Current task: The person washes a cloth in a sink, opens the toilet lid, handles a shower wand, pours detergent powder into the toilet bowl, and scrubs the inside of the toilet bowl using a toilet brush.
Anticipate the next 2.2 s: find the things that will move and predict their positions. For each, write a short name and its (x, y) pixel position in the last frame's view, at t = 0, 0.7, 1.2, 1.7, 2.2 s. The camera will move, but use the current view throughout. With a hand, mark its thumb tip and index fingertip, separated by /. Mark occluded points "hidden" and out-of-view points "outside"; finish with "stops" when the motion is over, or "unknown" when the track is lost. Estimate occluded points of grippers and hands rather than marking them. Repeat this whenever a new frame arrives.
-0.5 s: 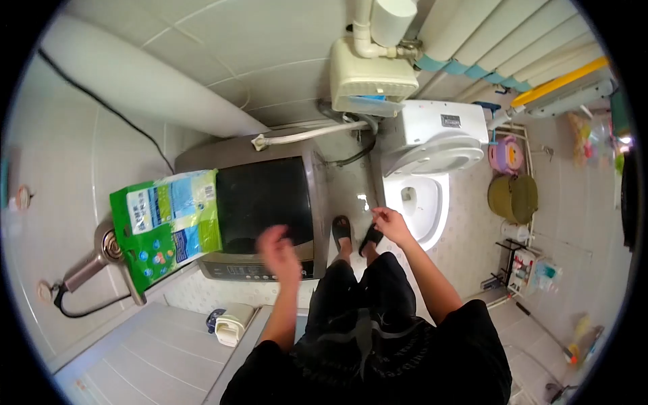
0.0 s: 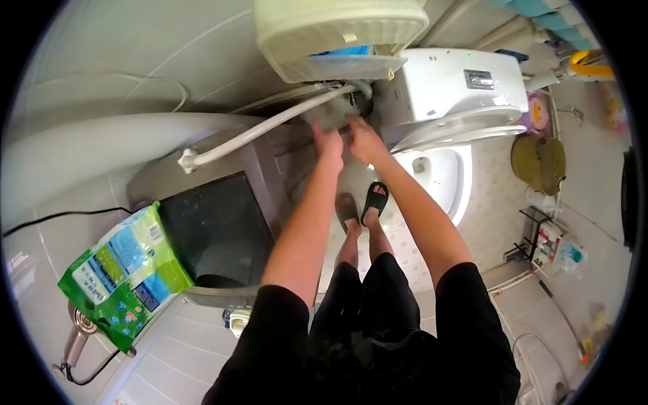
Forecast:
white-handled toilet brush: hidden hidden (325, 110) (334, 146) (395, 203)
left hand: (335, 126)/(319, 117) (319, 88)/(322, 91) (328, 97)/(328, 98) (324, 164)/(324, 157) (373, 228)/(375, 220)
right hand: (352, 138)/(348, 114) (346, 107)/(343, 87) (348, 102)/(344, 91) (351, 110)/(344, 96) (386, 222)/(377, 220)

